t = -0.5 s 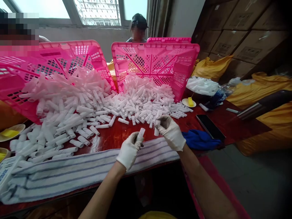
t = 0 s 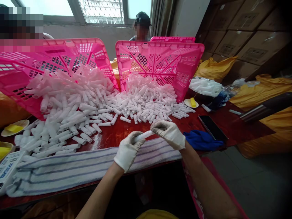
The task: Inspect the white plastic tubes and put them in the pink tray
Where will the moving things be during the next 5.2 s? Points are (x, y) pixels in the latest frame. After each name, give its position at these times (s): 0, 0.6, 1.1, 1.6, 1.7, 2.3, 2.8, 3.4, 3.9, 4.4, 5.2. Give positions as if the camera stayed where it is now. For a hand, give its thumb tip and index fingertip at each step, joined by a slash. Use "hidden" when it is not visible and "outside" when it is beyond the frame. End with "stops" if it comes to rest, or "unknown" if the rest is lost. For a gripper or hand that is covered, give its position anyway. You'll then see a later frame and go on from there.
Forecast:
white plastic tube: (143, 136) (145, 134) (210, 164) hidden hidden hidden hidden hidden hidden hidden hidden
white plastic tube: (115, 119) (115, 119) (113, 121) (120, 130) (125, 131) (141, 134) (150, 135) (149, 136) (148, 142) (149, 142) (150, 138)
thin white plastic tube: hidden hidden (171, 131) (164, 127) (158, 128) (155, 130) hidden hidden hidden hidden hidden
left hand: (145, 139)/(143, 135) (147, 136)/(144, 133) (117, 130)/(118, 124) (123, 129)/(118, 125) (128, 132)/(123, 129) (139, 135)/(138, 131) (147, 138)/(146, 136) (147, 139)/(146, 137) (145, 138)/(151, 146) (143, 139)/(149, 151) (150, 142)/(149, 141)
right hand: (152, 129)/(152, 130) (152, 127)/(152, 128) (202, 146)/(204, 143) (163, 128)/(163, 126) (159, 128)/(158, 126) (159, 122)/(156, 128) (151, 116)/(151, 123) (157, 125)/(153, 128) (153, 129)/(155, 131) (155, 134)/(155, 132) (155, 126)/(156, 129)

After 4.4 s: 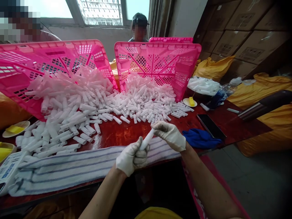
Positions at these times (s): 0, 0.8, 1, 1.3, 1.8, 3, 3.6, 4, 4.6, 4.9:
white plastic tube: (147, 139) (148, 135) (151, 136) (152, 135) (158, 142) hidden hidden hidden hidden hidden
white plastic tube: (117, 120) (117, 120) (117, 120) (117, 120) (117, 120) (129, 136) (143, 133) (142, 132) hidden hidden
left hand: (142, 137)/(148, 149) (148, 140)/(147, 140) (146, 139)/(149, 145) (147, 137)/(150, 146) (149, 139)/(149, 142) (130, 137)/(130, 134) (143, 137)/(144, 137) (142, 134)/(145, 138) (124, 120)/(128, 117) (130, 126)/(129, 123)
right hand: (153, 132)/(154, 130) (154, 124)/(154, 127) (154, 125)/(155, 127) (152, 126)/(154, 128) (163, 134)/(164, 136) unknown

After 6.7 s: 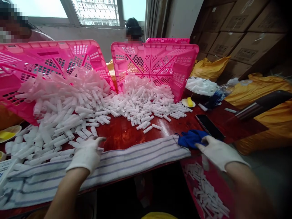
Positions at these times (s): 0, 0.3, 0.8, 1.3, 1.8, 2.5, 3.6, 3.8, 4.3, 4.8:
white plastic tube: (100, 149) (106, 142) (133, 144) (133, 144) (133, 144) (133, 144) (133, 144) (133, 144) (133, 144) hidden
thin white plastic tube: (156, 127) (155, 126) (160, 130) (158, 132) (156, 137) (157, 134) hidden hidden hidden hidden
white plastic tube: hidden hidden hidden hidden hidden (95, 117) (155, 147) (197, 162) hidden hidden
white plastic tube: hidden hidden hidden hidden hidden hidden hidden hidden (121, 137) (134, 140)
thin white plastic tube: hidden hidden hidden hidden hidden hidden hidden hidden (148, 131) (145, 138)
left hand: (104, 148)/(108, 140) (111, 140)/(109, 140) (112, 129)/(108, 122) (75, 119)/(67, 117) (105, 132)/(103, 127) (103, 117)/(99, 114) (154, 147)/(158, 151) (134, 146)/(138, 143) (125, 139)/(125, 134) (139, 139)/(134, 136)
right hand: (188, 138)/(193, 138) (158, 126)/(154, 121) (156, 127)/(158, 124) (157, 130)/(160, 128) (155, 133)/(157, 130) (156, 130)/(160, 128) (163, 140)/(160, 142) (184, 146)/(186, 143) (148, 131)/(146, 128) (144, 134)/(145, 135)

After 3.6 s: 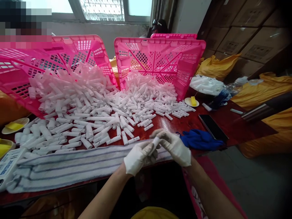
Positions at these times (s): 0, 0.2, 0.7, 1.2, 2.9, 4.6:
white plastic tube: (155, 144) (197, 162) hidden hidden hidden hidden
white plastic tube: hidden hidden (121, 133) (134, 137) hidden hidden
thin white plastic tube: hidden hidden (149, 129) (145, 135) hidden hidden
left hand: (153, 144)/(158, 149) (134, 142)/(139, 140) (126, 135)/(126, 130) (139, 136)/(135, 132) (129, 137)/(128, 131) (128, 133)/(125, 128)
right hand: (162, 138)/(160, 139) (185, 145)/(187, 142) (148, 129)/(146, 126) (144, 131)/(145, 132) (144, 128)/(142, 120) unknown

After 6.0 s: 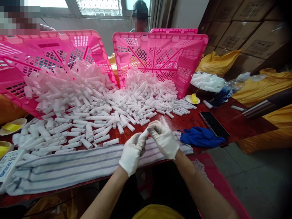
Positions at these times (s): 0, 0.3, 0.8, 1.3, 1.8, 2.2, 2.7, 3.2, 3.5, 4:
white plastic tube: (144, 134) (203, 159) hidden hidden hidden hidden hidden hidden hidden hidden
white plastic tube: (112, 142) (113, 142) (132, 133) (148, 131) (147, 132) (148, 133) hidden hidden hidden hidden
white plastic tube: hidden hidden hidden hidden hidden hidden hidden (130, 130) (139, 134) (147, 136)
thin white plastic tube: hidden hidden hidden hidden hidden hidden hidden (148, 124) (148, 132) hidden
right hand: (149, 127)/(150, 132) (197, 143)/(201, 141) (164, 117)/(163, 113) (153, 122)/(155, 122) (151, 121)/(153, 126) (151, 121)/(152, 128) (182, 135)/(183, 131) (148, 122)/(147, 123) (147, 125)/(149, 129) (153, 122)/(148, 119)

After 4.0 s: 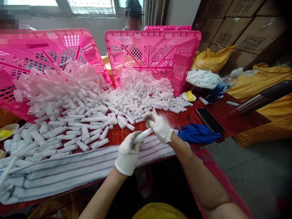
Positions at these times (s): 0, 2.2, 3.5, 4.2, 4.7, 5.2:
white plastic tube: hidden hidden (140, 132) (148, 139) (153, 138) hidden
left hand: (141, 138)/(138, 132) (121, 124)/(127, 120) (140, 137)/(137, 131) (145, 138)/(152, 145) (154, 142)/(153, 140) (129, 137)/(138, 133)

